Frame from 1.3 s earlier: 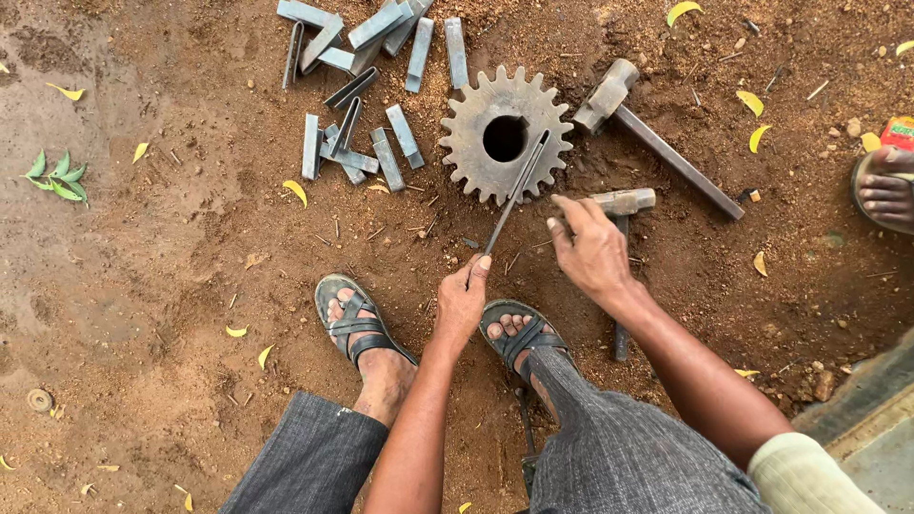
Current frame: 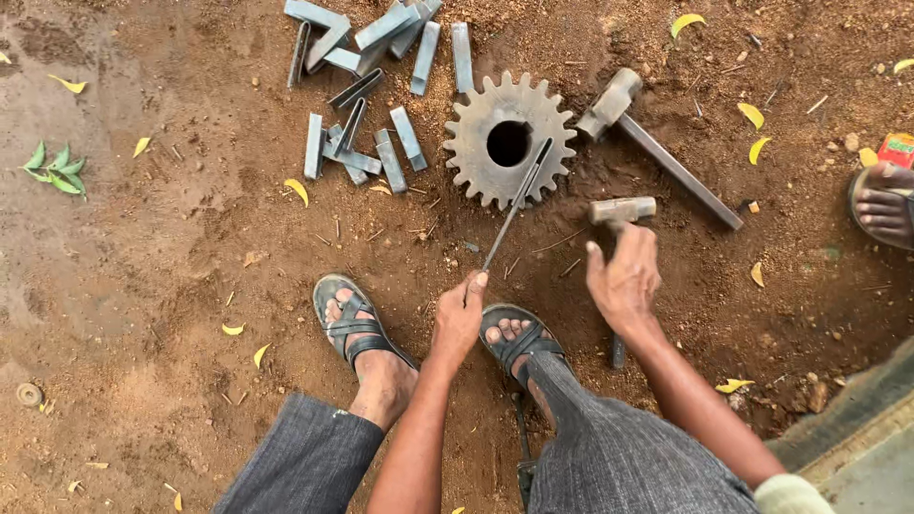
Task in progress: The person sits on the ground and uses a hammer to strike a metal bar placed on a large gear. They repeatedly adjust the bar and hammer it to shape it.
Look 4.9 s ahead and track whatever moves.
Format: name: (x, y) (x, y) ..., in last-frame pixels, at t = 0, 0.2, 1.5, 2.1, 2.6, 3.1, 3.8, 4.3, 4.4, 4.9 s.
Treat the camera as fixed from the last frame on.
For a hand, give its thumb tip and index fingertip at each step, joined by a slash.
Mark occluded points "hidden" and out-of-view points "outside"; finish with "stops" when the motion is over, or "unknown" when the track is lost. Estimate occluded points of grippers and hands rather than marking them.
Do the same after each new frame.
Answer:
long flat metal bar: (504, 228) (505, 231) (500, 226) (501, 229) (498, 230) (447, 281) (375, 315) outside outside (92, 253)
small hammer: (620, 266) (622, 270) (602, 269) (594, 277) (558, 268) stops
U-shaped metal clip: (533, 171) (535, 174) (528, 167) (528, 171) (526, 166) outside hidden hidden hidden hidden
left hand: (480, 278)/(480, 282) (480, 279)/(476, 277) (477, 276)/(473, 274) (477, 279)/(474, 276) (472, 289)/(471, 292) (451, 322)/(441, 345) (433, 362)/(455, 377) outside outside (160, 296)/(213, 309)
right hand: (592, 247)/(620, 226) (604, 269)/(639, 251) (586, 258)/(606, 269) (580, 273)/(597, 279) (552, 193)/(553, 152) outside (623, 324)/(615, 310) (684, 349)/(681, 323) (696, 341)/(694, 315) (552, 279)/(536, 235)

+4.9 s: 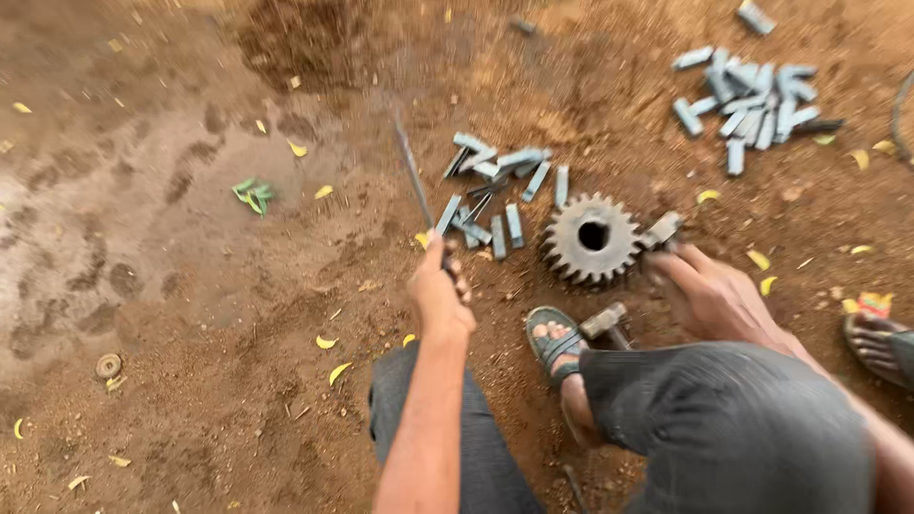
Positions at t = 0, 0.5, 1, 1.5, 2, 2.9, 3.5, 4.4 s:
long flat metal bar: (423, 203) (396, 220) (514, 226) (575, 264) (565, 274) (559, 250) (547, 237) (552, 239)
small hammer: (621, 344) (621, 344) (621, 344) (621, 344) (621, 344) (621, 344) (621, 335) (641, 311)
U-shaped metal clip: (478, 208) (470, 201) (663, 229) (671, 247) (647, 243) (585, 248) (573, 231) (575, 234)
left hand: (433, 238)/(454, 255) (409, 245)/(413, 260) (500, 263)/(493, 282) (540, 290)/(519, 308) (531, 295)/(508, 308) (533, 274)/(522, 295) stops
right hand: (658, 289)/(649, 260) (465, 221)/(458, 208) (684, 227)/(665, 225) (694, 254)/(679, 250) (670, 248)/(659, 254) (607, 261)/(612, 256) (627, 325)/(638, 319) (627, 303)/(637, 282)

